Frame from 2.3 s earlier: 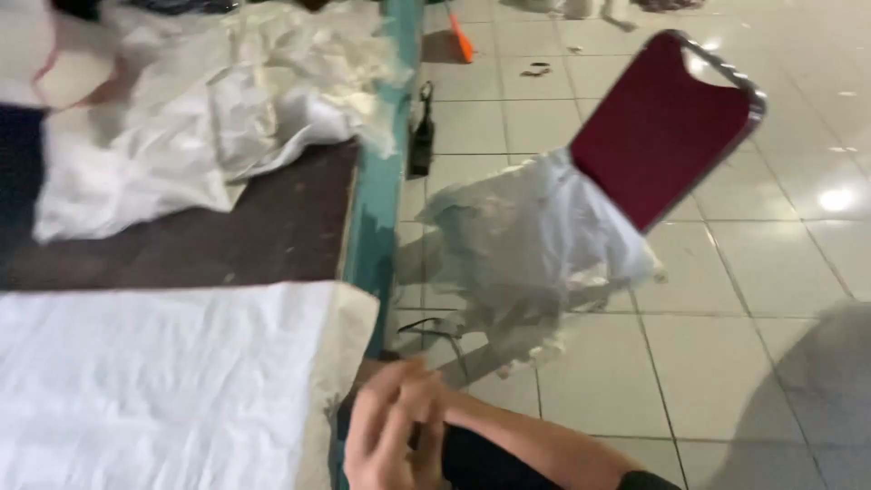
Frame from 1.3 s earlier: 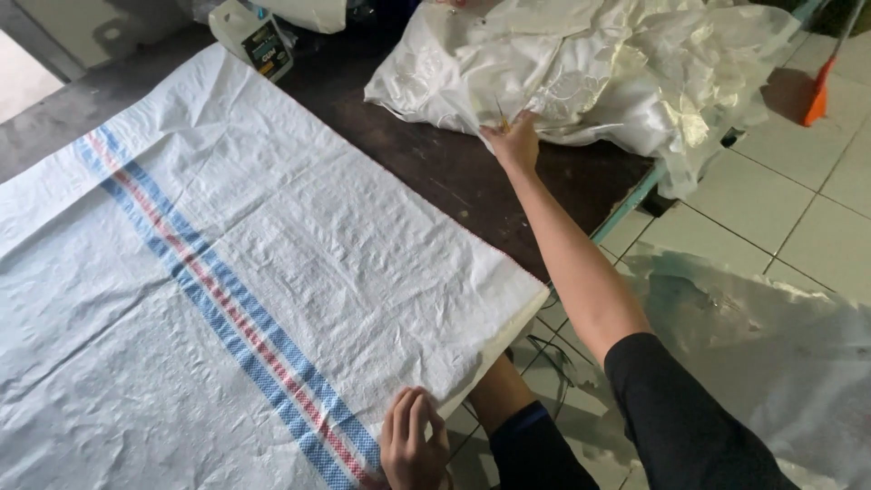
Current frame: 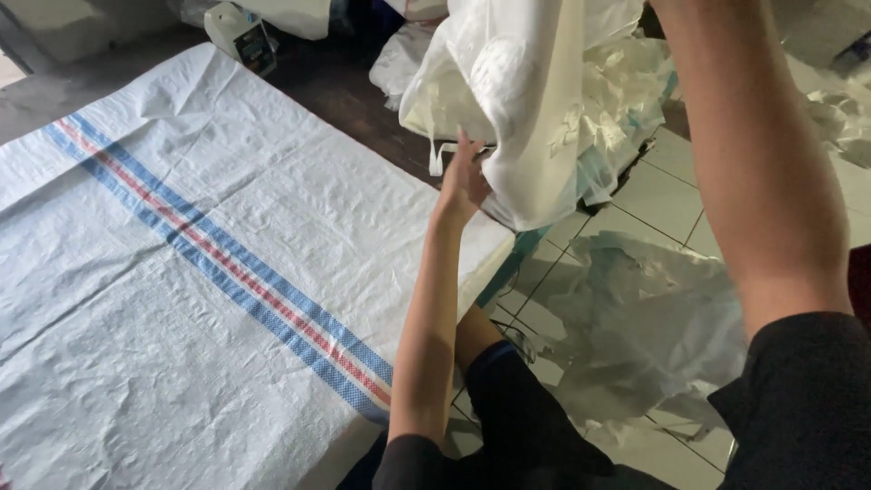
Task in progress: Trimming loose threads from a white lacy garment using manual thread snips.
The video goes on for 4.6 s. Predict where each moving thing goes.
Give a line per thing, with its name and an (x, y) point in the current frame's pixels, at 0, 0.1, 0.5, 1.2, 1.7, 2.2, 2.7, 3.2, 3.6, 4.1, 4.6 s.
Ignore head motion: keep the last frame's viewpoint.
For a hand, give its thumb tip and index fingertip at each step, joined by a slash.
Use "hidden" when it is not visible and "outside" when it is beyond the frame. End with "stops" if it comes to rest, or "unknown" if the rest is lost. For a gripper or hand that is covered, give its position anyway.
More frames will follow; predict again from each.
white embroidered satin garment: (510, 88) (523, 104) (487, 162) (474, 181) (445, 221) (360, 270) (336, 291) (315, 284) (321, 268) (331, 274) (322, 282)
orange-handled thread snips: hidden hidden (520, 432) (565, 262) (537, 255) (469, 310) (416, 379) (393, 368) (391, 382) (380, 321) (356, 325)
left hand: (458, 124)/(482, 140) (427, 101)/(478, 100) (328, 126)/(342, 129) (383, 344)/(383, 305) (9, 360)/(20, 314) (22, 411)/(27, 406) (120, 358)/(101, 340) (342, 383)/(330, 376) (323, 341)/(330, 331) (324, 327)/(321, 330) (317, 327)/(320, 328)

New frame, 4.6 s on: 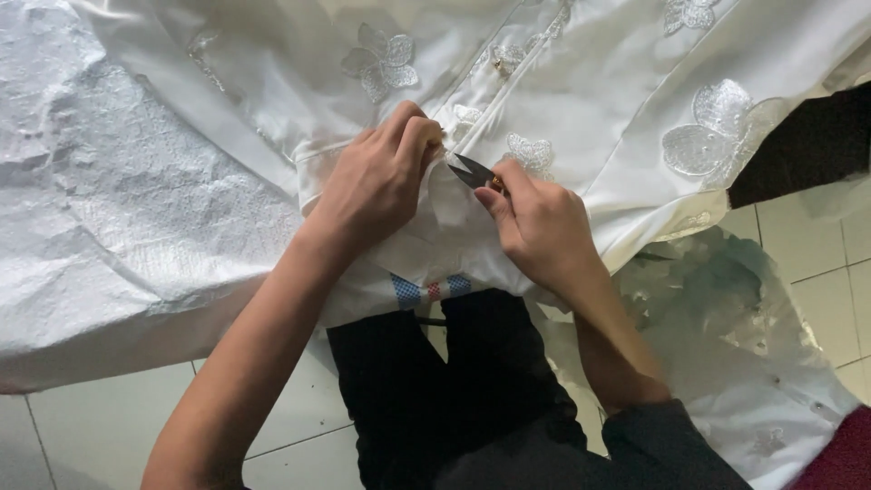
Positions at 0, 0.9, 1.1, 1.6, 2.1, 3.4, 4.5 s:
white embroidered satin garment: (504, 88) (516, 90) (519, 90) (509, 91) (514, 83) (539, 52) (553, 36)
orange-handled thread snips: (483, 177) (492, 184) (489, 184) (471, 177) (461, 177) (557, 167) (499, 146)
left hand: (436, 145)/(436, 148) (442, 155)/(438, 157) (444, 151)/(441, 153) (444, 150)/(441, 151) (347, 79)/(355, 77) (453, 128)/(474, 131) (481, 116)/(483, 118)
right hand: (476, 192)/(495, 190) (481, 196)/(501, 193) (479, 199)/(499, 199) (465, 191)/(484, 193) (421, 205)/(470, 191) (525, 175)/(540, 162) (484, 160)/(497, 161)

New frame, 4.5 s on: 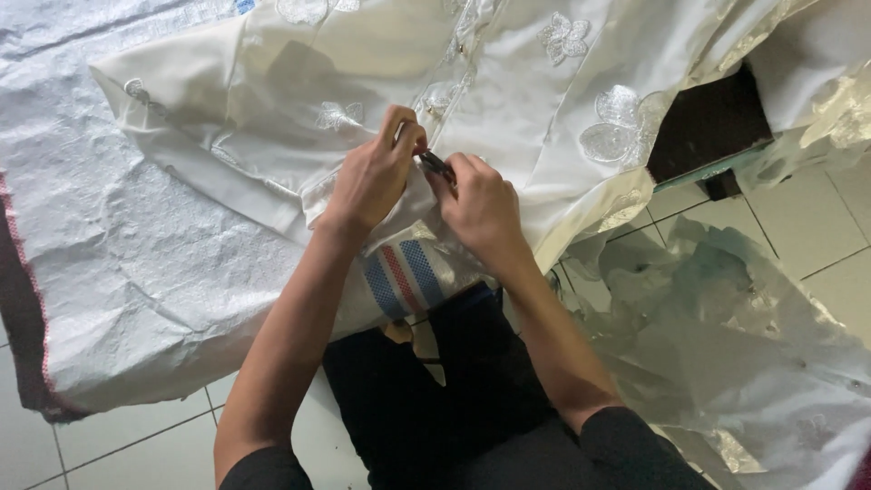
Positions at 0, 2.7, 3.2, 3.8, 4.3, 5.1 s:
white embroidered satin garment: (463, 82) (580, 46) (470, 63) (466, 71) (482, 65) (472, 62)
orange-handled thread snips: (438, 167) (527, 145) (431, 142) (477, 132) (484, 130) (443, 152)
left hand: (419, 148)/(420, 148) (409, 138)/(409, 131) (419, 128)/(421, 127) (423, 145)/(429, 136) (434, 130)/(440, 132) (428, 124)/(429, 118)
right hand: (427, 179)/(441, 180) (508, 156)/(517, 154) (417, 148)/(433, 136) (450, 134)/(449, 132) (454, 129)/(455, 130) (431, 170)/(449, 158)

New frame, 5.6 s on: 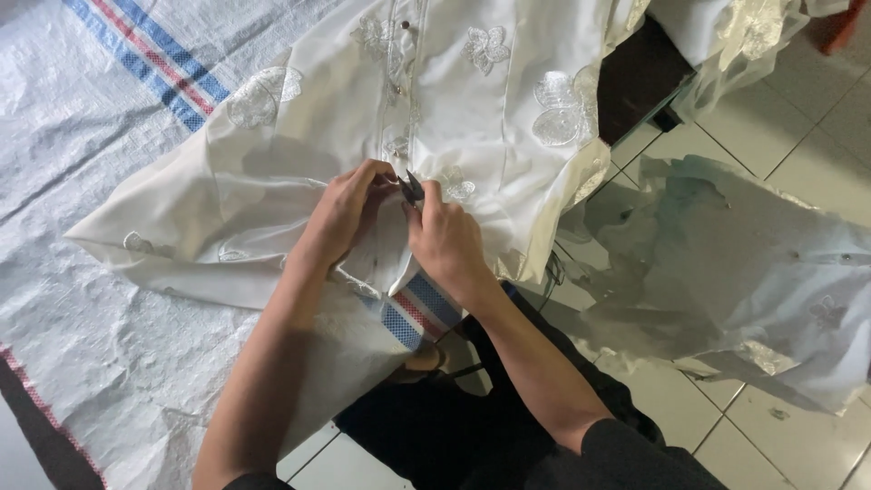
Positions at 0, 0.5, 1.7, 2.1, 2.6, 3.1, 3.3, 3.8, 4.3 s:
white embroidered satin garment: (408, 109) (416, 105) (418, 101) (413, 106) (410, 109) (407, 110) (414, 150) (414, 150) (428, 153)
orange-handled thread snips: (414, 192) (411, 191) (395, 194) (387, 198) (384, 194) (426, 196) (437, 224) (458, 293) (454, 303)
left hand: (386, 190)/(390, 182) (391, 184)/(394, 180) (381, 174)/(386, 176) (372, 170)/(372, 170) (372, 176)/(371, 180) (353, 155)/(354, 158) (282, 136)/(284, 132) (312, 349)/(310, 332) (402, 302)/(395, 301)
right hand: (403, 205)/(418, 198) (405, 208)/(418, 201) (394, 208)/(407, 215) (383, 214)/(405, 219) (376, 205)/(400, 218) (405, 217)/(429, 177) (425, 234)/(431, 225) (447, 307)/(430, 279) (450, 319)/(436, 298)

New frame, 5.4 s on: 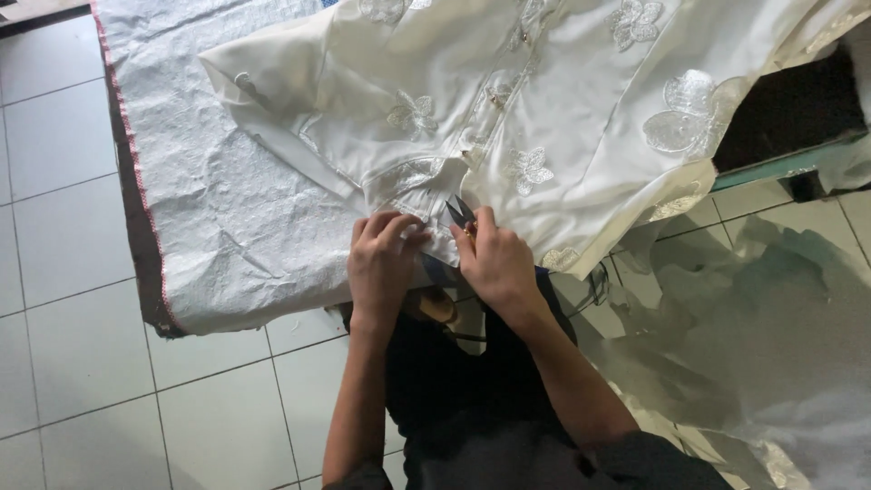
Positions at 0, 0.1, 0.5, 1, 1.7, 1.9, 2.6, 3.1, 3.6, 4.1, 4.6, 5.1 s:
white embroidered satin garment: (506, 95) (510, 94) (508, 91) (521, 78) (514, 74) (512, 81) (507, 91) (502, 98) (505, 95) (505, 93) (511, 90) (513, 88)
orange-handled thread snips: (464, 218) (465, 218) (446, 237) (433, 230) (468, 226) (469, 226) (431, 225) (445, 214) (406, 238) (475, 178) (464, 199) (460, 201)
left hand: (423, 228)/(416, 218) (426, 231)/(418, 225) (409, 218)/(404, 224) (415, 219)/(410, 224) (316, 221)/(298, 197) (419, 239)/(410, 218) (373, 228)/(376, 232) (357, 244)/(354, 228) (373, 230)/(370, 229) (412, 206)/(410, 197) (408, 197)/(405, 200) (417, 198)/(412, 199)
right hand: (448, 230)/(468, 230) (449, 231)/(471, 228) (437, 250)/(454, 248) (431, 245)/(443, 238) (452, 237)/(472, 226) (453, 241)/(474, 220) (427, 247)/(440, 222) (435, 231)/(449, 221) (409, 253)/(421, 243) (469, 196)/(473, 204) (451, 215)/(466, 214) (447, 216)/(461, 214)

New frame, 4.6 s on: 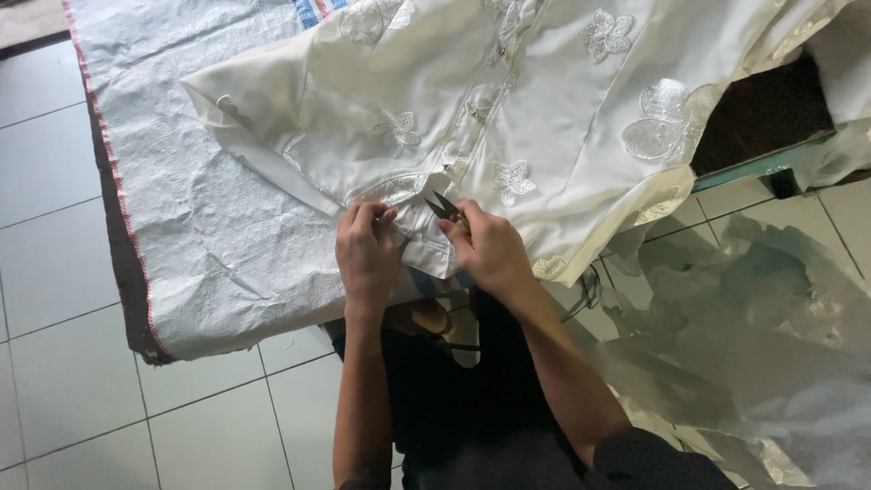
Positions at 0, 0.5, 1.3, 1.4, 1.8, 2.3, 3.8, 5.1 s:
orange-handled thread snips: (448, 211) (444, 212) (434, 198) (445, 195) (446, 199) (448, 209) (491, 171) (466, 173)
left hand: (392, 210)/(390, 214) (401, 211)/(397, 213) (339, 214)/(344, 208) (342, 214)/(317, 193) (418, 210)/(409, 211) (403, 206)/(402, 215) (437, 153)/(434, 150) (437, 148)/(445, 157)
right hand: (435, 227)/(450, 225) (431, 229)/(446, 225) (422, 217)/(441, 211) (431, 210)/(446, 206) (434, 213)/(449, 213) (441, 220)/(453, 220) (472, 177)/(480, 179) (453, 184)/(464, 174)

